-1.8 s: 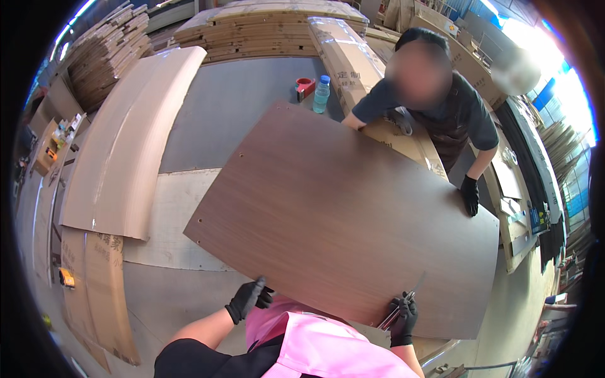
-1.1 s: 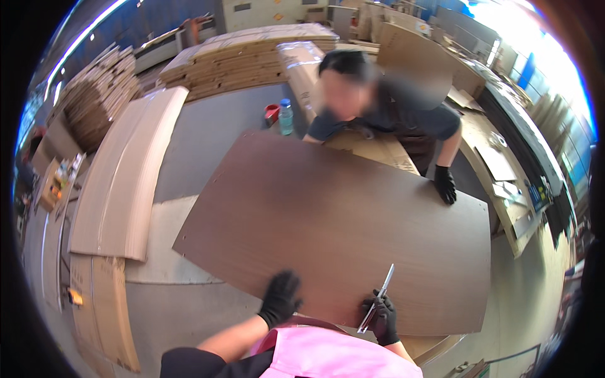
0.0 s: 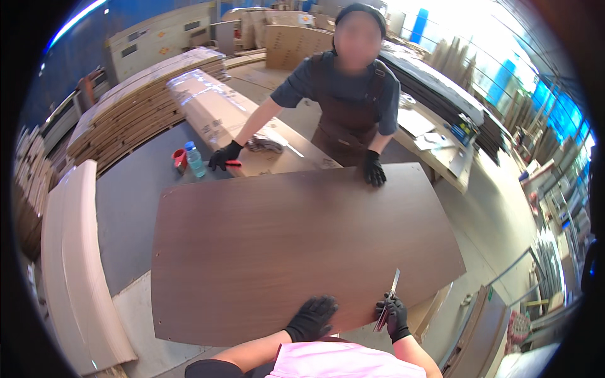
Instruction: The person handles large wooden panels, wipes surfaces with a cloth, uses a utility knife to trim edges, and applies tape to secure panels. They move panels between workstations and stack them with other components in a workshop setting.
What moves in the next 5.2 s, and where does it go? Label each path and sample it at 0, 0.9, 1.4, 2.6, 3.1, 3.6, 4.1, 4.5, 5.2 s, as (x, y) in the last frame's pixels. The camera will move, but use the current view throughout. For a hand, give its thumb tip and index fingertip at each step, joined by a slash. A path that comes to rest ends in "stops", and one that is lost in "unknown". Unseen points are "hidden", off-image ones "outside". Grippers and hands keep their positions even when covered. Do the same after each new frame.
large dark brown wooden panel: (298, 250) (358, 239) (358, 241) hidden hidden hidden (357, 242) (337, 240) (271, 229)
slim utility knife with long blade: (389, 301) (437, 298) (458, 298) (460, 292) (459, 294) (459, 294) (459, 294) (442, 289) (359, 289)
left hand: (331, 327)/(335, 306) (350, 317)/(353, 291) (346, 315)/(350, 289) unknown
right hand: (388, 299)/(387, 294) (440, 296)/(433, 294) (458, 303)/(461, 294) (463, 295)/(462, 286) (460, 301)/(460, 290) (460, 298)/(461, 287) (460, 301)/(462, 291) (441, 299)/(442, 284) (354, 285)/(350, 269)

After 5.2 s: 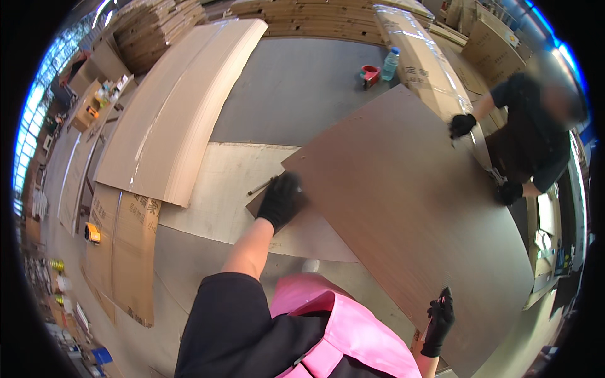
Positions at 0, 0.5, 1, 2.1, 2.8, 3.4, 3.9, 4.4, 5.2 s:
large dark brown wooden panel: (416, 213) (416, 213) (416, 213) (435, 240) (445, 256) (440, 245) (419, 215) (430, 229) (455, 265)
slim utility knife with long blade: (437, 310) (370, 218) (258, 173) (243, 174) (246, 172) (246, 172) (246, 172) (246, 172) hidden
left hand: (292, 201)/(295, 179) (350, 239)/(355, 230) (256, 186)/(257, 189) (241, 172)/(233, 162) (386, 254)/(397, 231) (380, 196)/(382, 174) (300, 143)/(298, 148) (348, 163)/(350, 142) (389, 309)/(413, 296)
right hand: (438, 304)/(447, 290) (370, 216)/(377, 196) (360, 232)/(358, 224) (379, 278)/(386, 266) (428, 318)/(428, 314) (429, 343)/(430, 338) (437, 340)/(440, 334) (426, 332)/(436, 328) (433, 355)/(443, 366)

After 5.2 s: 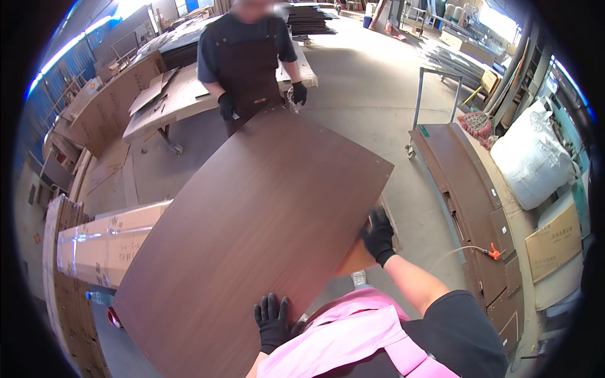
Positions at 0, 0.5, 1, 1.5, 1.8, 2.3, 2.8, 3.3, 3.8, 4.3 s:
large dark brown wooden panel: (251, 241) (267, 215) (273, 204) (283, 179) stops
left hand: (301, 323)/(283, 301) (285, 322)/(276, 298) (304, 268)/(291, 248) (332, 147)/(343, 155) (318, 145)/(324, 153) (370, 174)/(369, 177) (368, 170)/(368, 170) (366, 179)/(373, 172) stops
right hand: (360, 228)/(374, 208) (370, 180)/(375, 171) (371, 167)/(366, 165) (343, 156)/(336, 153) (357, 167)/(349, 161) (346, 143)/(339, 147) stops

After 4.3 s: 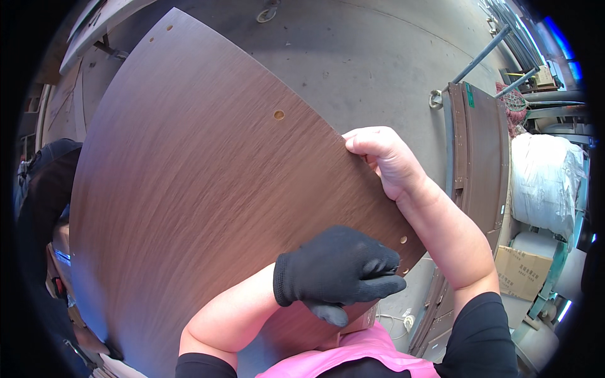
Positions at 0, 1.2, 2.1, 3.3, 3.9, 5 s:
left hand: (362, 301)/(393, 279) (366, 312)/(393, 278) (392, 291)/(364, 280) (363, 315)/(389, 277) (393, 292)/(367, 282) (390, 287)/(369, 280)
right hand: (347, 143)/(340, 149) (347, 142)/(341, 149) (350, 149)/(334, 146) (353, 154)/(334, 145) (357, 153)/(335, 145) (338, 136)/(338, 147)

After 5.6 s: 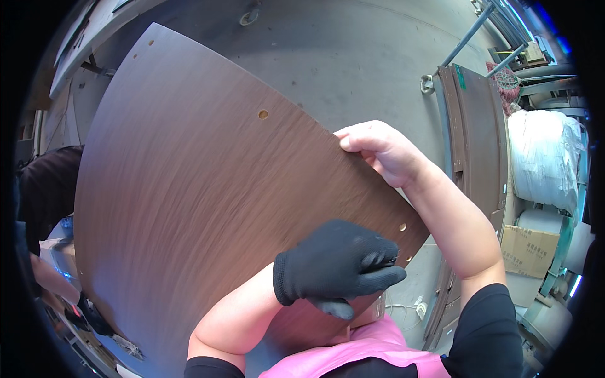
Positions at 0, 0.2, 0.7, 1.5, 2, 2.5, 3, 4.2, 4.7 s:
left hand: (395, 281)/(371, 273) (396, 280)/(373, 272) (368, 301)/(392, 265) (367, 208)/(374, 211) (374, 220)/(374, 222) (377, 223)/(373, 226) (380, 232)/(376, 227) (389, 261)/(393, 232) (388, 270)/(388, 251)
right hand: (346, 145)/(328, 146) (347, 142)/(330, 146) (426, 80)/(355, 94) (412, 106)/(387, 82) (393, 109)/(383, 83) (426, 94)/(375, 84) (386, 117)/(369, 114) (345, 141)/(338, 145) (350, 147)/(344, 150)

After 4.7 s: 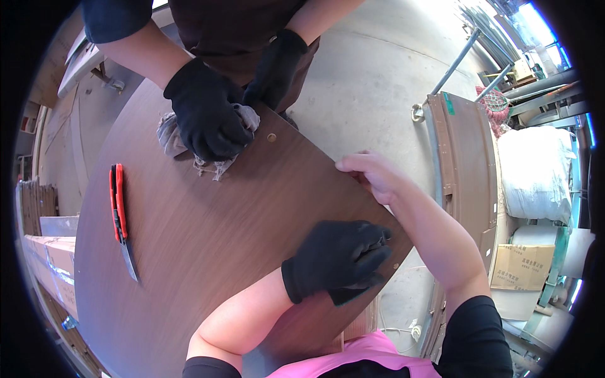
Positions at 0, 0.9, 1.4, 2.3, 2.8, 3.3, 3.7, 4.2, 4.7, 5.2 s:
left hand: (377, 275)/(376, 256) (373, 268)/(371, 253) (375, 270)/(370, 255) (246, 328)/(250, 322) (214, 341)/(245, 337) (212, 351)/(239, 334) (241, 352)/(244, 325) (364, 345)/(355, 343) (383, 350)/(381, 347) (413, 342)/(411, 338)
right hand: (342, 169)/(337, 171) (421, 103)/(360, 104) (370, 167)/(368, 169) (417, 256)/(412, 251) (372, 316)/(358, 301) (377, 336)/(377, 322) (398, 336)/(389, 329) (391, 342)/(372, 333) (380, 327)/(354, 333) (335, 325)/(302, 316)

